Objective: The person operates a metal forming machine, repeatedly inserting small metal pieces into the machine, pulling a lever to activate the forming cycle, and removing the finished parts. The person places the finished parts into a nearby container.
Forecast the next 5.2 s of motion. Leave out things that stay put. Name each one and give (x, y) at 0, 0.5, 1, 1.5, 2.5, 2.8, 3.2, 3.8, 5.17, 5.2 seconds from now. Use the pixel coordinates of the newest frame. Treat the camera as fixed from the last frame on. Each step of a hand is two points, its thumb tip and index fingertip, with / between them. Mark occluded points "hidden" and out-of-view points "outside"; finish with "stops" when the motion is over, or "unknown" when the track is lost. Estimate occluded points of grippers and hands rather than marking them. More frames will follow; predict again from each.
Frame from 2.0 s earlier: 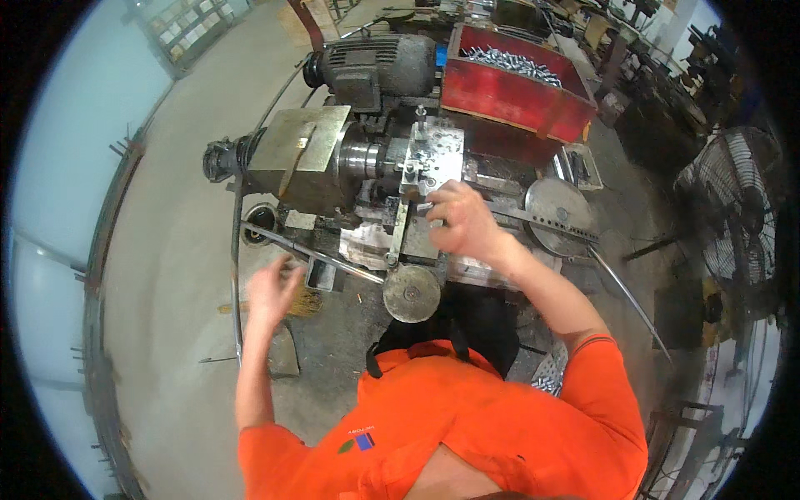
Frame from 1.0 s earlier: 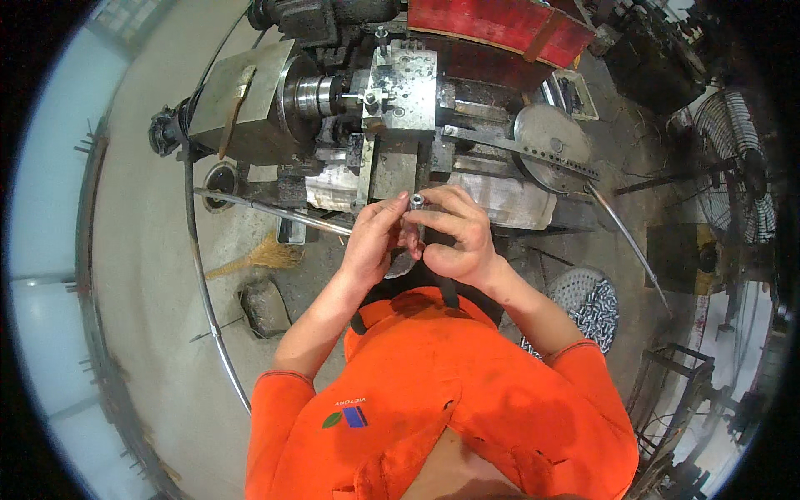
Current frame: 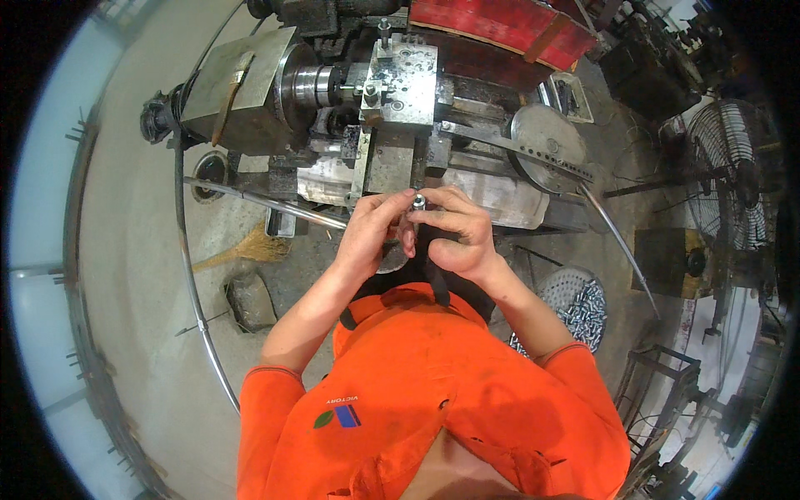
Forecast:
left hand: (406, 191)/(415, 219) (415, 195)/(420, 220) (410, 195)/(419, 223) (422, 204)/(423, 222) (296, 186)/(297, 175) (294, 179)/(292, 174) (310, 182)/(307, 175) (311, 182)/(310, 177) (440, 198)/(443, 220) (440, 200)/(445, 224)
right hand: (438, 241)/(418, 216) (437, 242)/(418, 217) (443, 241)/(425, 214) (447, 242)/(426, 215) (501, 209)/(502, 182) (538, 296)/(546, 286) (564, 298)/(568, 298) (568, 291)/(573, 291) (482, 241)/(463, 220) (475, 239)/(456, 218)

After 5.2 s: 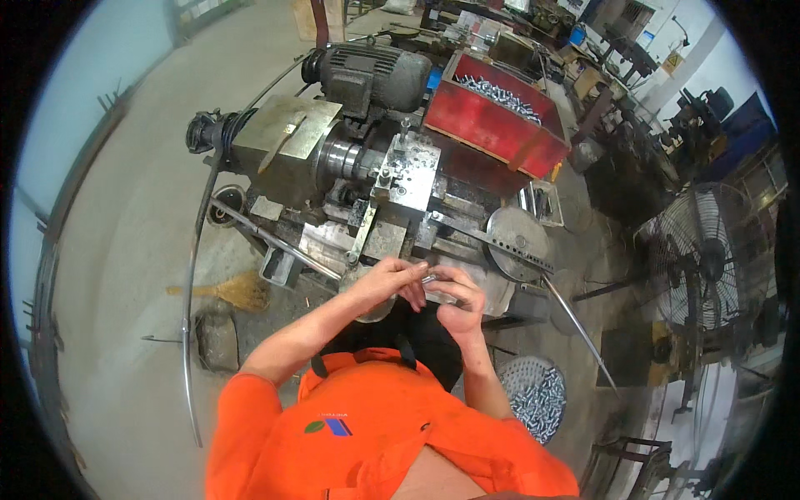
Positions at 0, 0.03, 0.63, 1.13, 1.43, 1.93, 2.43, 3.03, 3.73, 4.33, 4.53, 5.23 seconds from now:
small metal sleeve: (429, 278) (427, 275) (400, 227) hidden hidden hidden (361, 166) stops
long curved clamp lever: (190, 281) (190, 281) (190, 281) (194, 265) (197, 270) (158, 245) (167, 247) stops
long steel feed lever: (581, 331) (581, 331) (581, 331) (581, 331) (581, 331) (581, 331) (581, 331) (561, 345) (509, 362) (578, 335) (586, 330) (582, 329)
left hand: (422, 266)/(421, 286) (422, 267)/(423, 289) (342, 230)/(343, 231) (201, 311)/(193, 303) (199, 314)/(195, 313) (139, 282)/(138, 278) (260, 277)/(255, 270) (230, 217)/(233, 226) (243, 214)/(242, 217) (248, 214)/(248, 219) (235, 224)/(238, 230) (274, 278)/(262, 271)
right hand: (451, 309)/(438, 289) (445, 306)/(432, 286) (406, 254)/(397, 237) (373, 179)/(369, 175) (369, 179)/(368, 176) (376, 178)/(377, 175) (497, 257)/(496, 239) (562, 372)/(571, 368) (490, 401)/(494, 390) (580, 349)/(597, 339) (555, 335)/(582, 320) (503, 332)/(506, 317)

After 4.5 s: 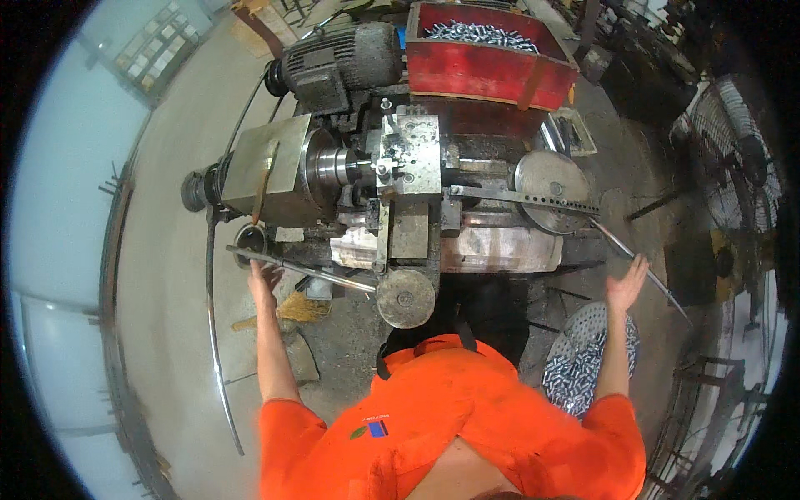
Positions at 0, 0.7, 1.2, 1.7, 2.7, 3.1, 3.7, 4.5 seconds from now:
long curved clamp lever: (210, 306) (210, 306) (208, 292) (202, 297) (224, 277) hidden hidden (223, 324)
left hand: (263, 258)/(270, 261) (321, 291)/(307, 288) (215, 295)/(208, 289) (209, 316)/(202, 326) (236, 305)/(223, 297) (297, 253)/(295, 239) (321, 267)/(317, 249) (443, 261)/(434, 268)
right hand: (615, 278)/(640, 257) (560, 291)/(560, 274) (374, 179)/(375, 167) (362, 181)/(367, 170) (542, 125)/(538, 97) (600, 331)/(605, 326) (580, 348)/(584, 344) (460, 293)/(442, 275)

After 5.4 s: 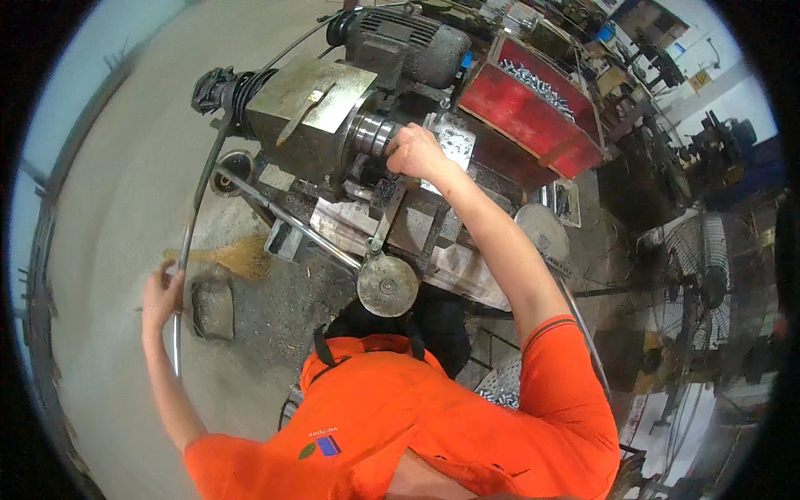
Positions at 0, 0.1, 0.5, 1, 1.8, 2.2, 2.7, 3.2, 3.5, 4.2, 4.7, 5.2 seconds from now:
small metal sleeve: (392, 146) (393, 146) (394, 144) (396, 142) (396, 142) (396, 142) (396, 142) (396, 142) (396, 142) (396, 142) (396, 145) (442, 123)
long curved clamp lever: (188, 237) (187, 239) (164, 230) (159, 218) (159, 218) (159, 218) (159, 218) (159, 218) (159, 218) (159, 218) (173, 206) (172, 217)
long steel feed lever: (588, 337) (588, 337) (588, 337) (588, 337) (564, 346) (511, 371) (509, 356) (581, 335) (579, 328) stops
sliding steel tool block: (451, 150) (451, 150) (451, 150) (451, 150) (426, 157) (435, 155) (440, 155) (436, 159) (445, 156) stops
left hand: (180, 274)/(173, 260) (191, 284)/(178, 271) (150, 269)/(148, 270) (189, 218)/(186, 211) (238, 188)/(238, 193) (253, 182)/(249, 187) (243, 183)/(241, 186) (255, 183)/(252, 191) (247, 207)/(243, 209) (279, 250)/(270, 242) (190, 199)/(187, 193) (172, 231)/(161, 246)
right hand: (396, 161)/(391, 152) (394, 158)/(394, 150) (405, 159)/(408, 156) (456, 197)/(450, 172) (560, 376)/(569, 373) (498, 397)/(500, 391) (492, 394)/(494, 391) (584, 350)/(595, 347) (539, 351)/(566, 339) (506, 329)/(514, 314) (406, 165)/(405, 151) (386, 163)/(394, 155)

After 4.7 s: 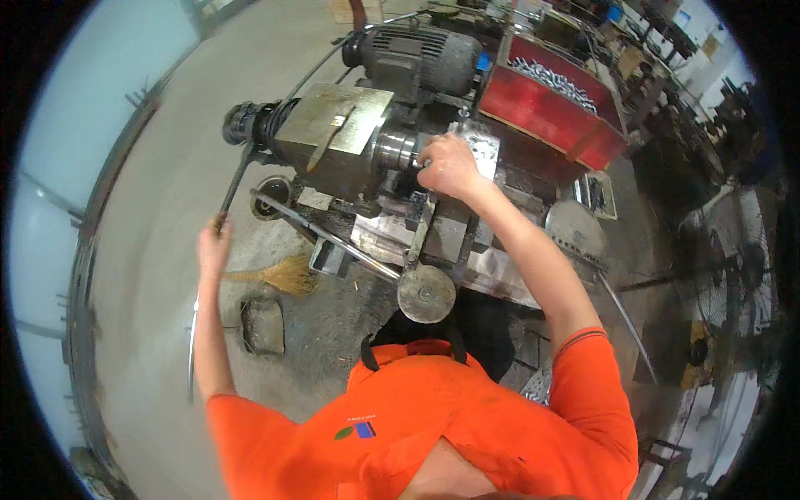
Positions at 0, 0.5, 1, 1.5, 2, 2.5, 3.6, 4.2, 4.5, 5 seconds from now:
small metal sleeve: (419, 157) (460, 131) (503, 105) (546, 82) hidden hidden hidden hidden hidden hidden
small metal sleeve: hidden hidden hidden hidden hidden hidden hidden (478, 246) (488, 280) (469, 252)
long curved clamp lever: (215, 231) (215, 243) (242, 255) (242, 238) (226, 205) hidden hidden hidden (199, 241) (199, 241)
left hand: (231, 224)/(227, 219) (216, 254)/(206, 268) (241, 269)/(230, 277) (249, 273)/(236, 277) (263, 243)/(253, 229) (358, 221)/(353, 224) (374, 200)/(368, 198) (506, 272)/(496, 274) (506, 290)/(493, 295) (463, 255)/(463, 251)
right hand: (431, 175)/(429, 162) (413, 175)/(420, 167) (424, 171)/(429, 166) (538, 115)/(540, 96) (611, 314)/(614, 300) (545, 404)/(546, 405) (541, 382)/(541, 384) (490, 307)/(499, 302) (495, 319)/(498, 310) (474, 275)/(469, 269)

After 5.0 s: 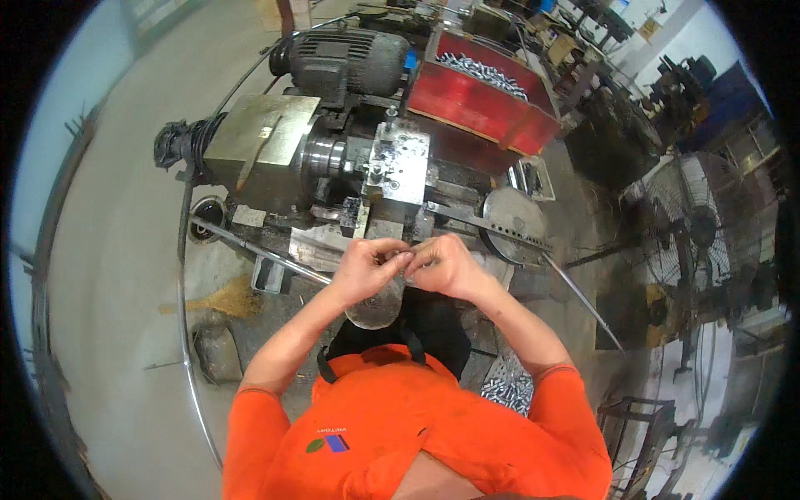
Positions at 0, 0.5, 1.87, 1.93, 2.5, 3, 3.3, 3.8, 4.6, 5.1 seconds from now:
small metal sleeve: (410, 251) hidden (343, 162) stops
steel lever with round disc hub: (265, 252) (265, 252) (265, 252) (265, 252) (265, 252) (256, 253) (256, 252) (248, 258) (255, 256) (255, 256)
long steel feed lever: (585, 301) (585, 301) (585, 301) (585, 301) (579, 307) (518, 348) (514, 344) (548, 332) (586, 298) (586, 298)
sliding steel tool block: (399, 165) (399, 165) (399, 165) (399, 165) (388, 168) (389, 162) (393, 161) (379, 163) (390, 165) (390, 165)
left hand: (404, 255)/(403, 252) (172, 306)/(165, 296) (211, 271)/(204, 267) (259, 284)/(249, 276) (219, 241)/(216, 243) (223, 226)/(217, 220) (225, 223)/(217, 219) (223, 228)/(220, 228) (273, 272)/(260, 272) (269, 281)/(256, 279)
right hand: (418, 274)/(413, 269) (361, 175)/(367, 168) (427, 207)/(415, 183) (468, 224)/(457, 199) (585, 326)/(590, 320) (505, 381)/(505, 377) (495, 384)/(496, 377) (549, 360)/(557, 355) (493, 348)/(497, 335) (498, 260)/(498, 238)

